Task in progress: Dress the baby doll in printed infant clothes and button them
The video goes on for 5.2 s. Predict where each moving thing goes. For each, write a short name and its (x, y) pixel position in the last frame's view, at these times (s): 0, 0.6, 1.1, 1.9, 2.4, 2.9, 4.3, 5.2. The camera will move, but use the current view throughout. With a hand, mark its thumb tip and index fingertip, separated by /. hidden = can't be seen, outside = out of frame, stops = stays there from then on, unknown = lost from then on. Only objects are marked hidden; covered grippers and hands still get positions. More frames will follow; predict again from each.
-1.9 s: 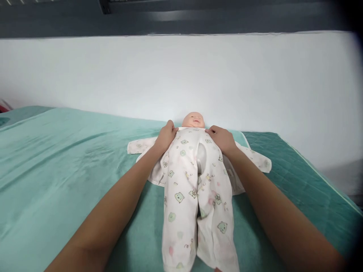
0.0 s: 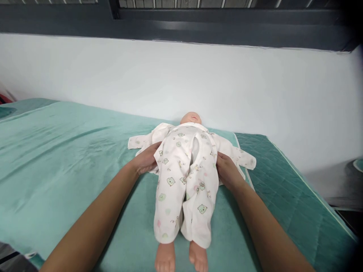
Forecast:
white printed baby pants: (187, 178) (187, 178) (186, 177) (188, 177) (188, 178) (187, 178) (191, 185) (186, 186)
left hand: (173, 155)/(176, 147) (172, 153)/(176, 149) (172, 149)/(177, 146) (175, 155)/(178, 150) (173, 156)/(177, 152) (176, 155)/(180, 149) (176, 150)/(179, 147) (174, 145)/(178, 144)
right hand: (209, 153)/(204, 157) (204, 162)/(200, 154) (204, 158)/(199, 154) (205, 162)/(201, 154) (209, 160)/(205, 156) (203, 158)/(200, 151) (205, 154)/(202, 149) (204, 150)/(203, 144)

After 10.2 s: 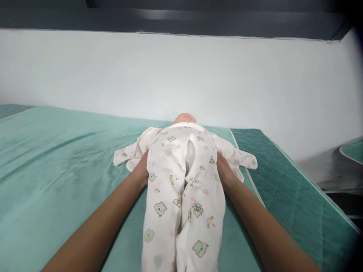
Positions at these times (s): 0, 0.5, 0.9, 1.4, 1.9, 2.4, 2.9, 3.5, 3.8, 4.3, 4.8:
white printed baby pants: (184, 193) (188, 195) (183, 193) (186, 195) (185, 195) (184, 195) (183, 194) (184, 192) (183, 190) (182, 184) (183, 180)
right hand: (204, 147)/(198, 147) (200, 151)/(198, 146) (199, 154)/(195, 150) (202, 153)/(199, 152) (202, 154)/(200, 155) (201, 153)/(200, 155) (200, 155)/(198, 152) (205, 148)/(199, 144) (214, 142)/(208, 145) (199, 135)/(199, 138) (197, 131)/(202, 137)

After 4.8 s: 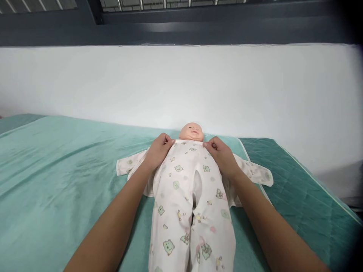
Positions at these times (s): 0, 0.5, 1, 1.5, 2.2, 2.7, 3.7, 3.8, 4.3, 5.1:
white printed baby pants: (191, 204) (193, 228) (193, 228) (195, 208) (187, 237) (191, 216) (192, 226) (192, 225) (191, 224) (191, 230)
left hand: (174, 140)/(171, 144) (170, 148)/(171, 146) outside outside outside outside outside outside outside outside
right hand: (205, 144)/(211, 150) (220, 150)/(216, 148) outside outside outside outside outside outside outside outside

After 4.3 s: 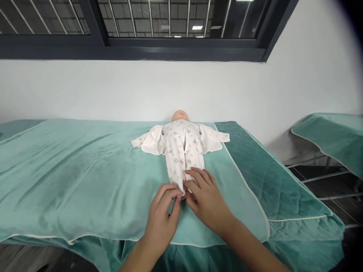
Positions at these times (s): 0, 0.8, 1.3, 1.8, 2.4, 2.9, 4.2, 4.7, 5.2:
white printed baby pants: (184, 155) (184, 156) (184, 161) (184, 161) (183, 160) (182, 159) (181, 163) stops
white printed baby shirt: (155, 140) (155, 140) (155, 140) (155, 140) (155, 140) (155, 140) (155, 140) (154, 139) (181, 139)
left hand: (178, 197)/(183, 196) (170, 201)/(174, 201) (157, 176)/(162, 172) (168, 155)/(173, 153) (173, 154)/(173, 151) (169, 148)/(171, 145) (161, 156)/(164, 161) (153, 153)/(157, 151) (149, 153)/(149, 150)
right hand: (190, 190)/(185, 189) (189, 197)/(184, 197) (207, 168)/(201, 164) (198, 154)/(195, 154) (197, 155)/(194, 155) (194, 159)/(192, 156) (200, 163)/(199, 167) (214, 149)/(212, 148) (217, 149)/(221, 151)

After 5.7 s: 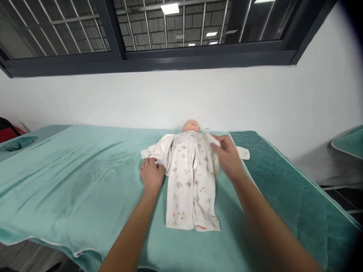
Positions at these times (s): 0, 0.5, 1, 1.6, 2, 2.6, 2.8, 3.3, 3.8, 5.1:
white printed baby shirt: (196, 149) (194, 151) (193, 152) (194, 151) (192, 145) (191, 154) stops
left hand: (158, 165)/(157, 161) (158, 166)/(159, 164) (156, 163)/(148, 161) (156, 162)/(154, 161) (186, 159)/(193, 154) (182, 131)/(183, 131) (185, 131)/(186, 133) (186, 127)/(188, 130) (191, 128)/(193, 130) (191, 133)/(193, 130)
right hand: (215, 149)/(216, 149) (204, 169)/(204, 169) (203, 139)/(201, 143) (194, 136)/(192, 133) (195, 136)/(192, 132) (196, 133)/(194, 131) (198, 134)/(195, 132) (195, 135)/(193, 132) (196, 134)/(194, 129) (194, 135)/(191, 131)

